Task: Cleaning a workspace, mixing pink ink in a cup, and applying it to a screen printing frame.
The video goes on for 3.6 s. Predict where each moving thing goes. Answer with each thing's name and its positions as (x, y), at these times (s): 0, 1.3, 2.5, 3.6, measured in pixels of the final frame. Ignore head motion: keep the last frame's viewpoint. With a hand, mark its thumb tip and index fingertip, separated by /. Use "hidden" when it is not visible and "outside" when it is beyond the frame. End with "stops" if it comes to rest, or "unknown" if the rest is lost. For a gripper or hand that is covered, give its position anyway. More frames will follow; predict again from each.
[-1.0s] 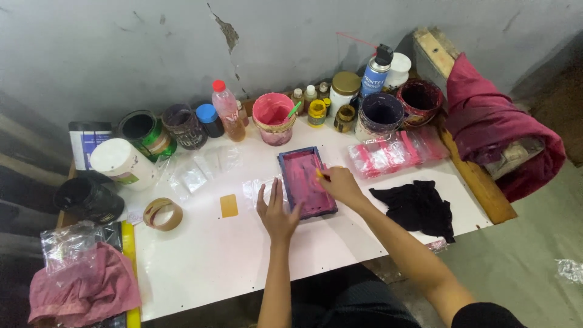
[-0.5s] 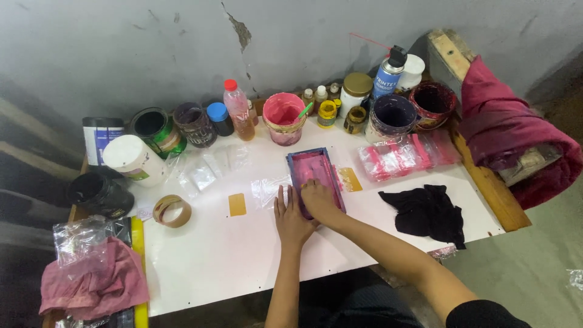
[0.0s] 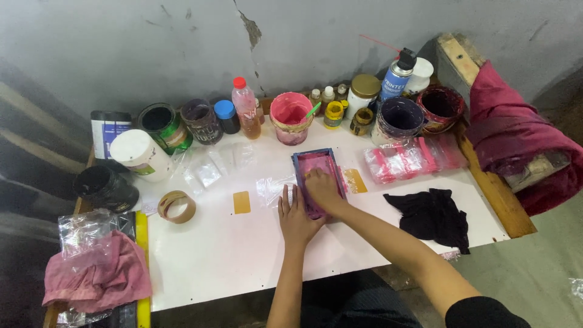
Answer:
small yellow squeegee: hidden (311, 177) (322, 193) (322, 188)
right hand: (307, 180)/(309, 180) (316, 177)/(308, 177) (329, 194)/(323, 194) (326, 189)/(322, 188)

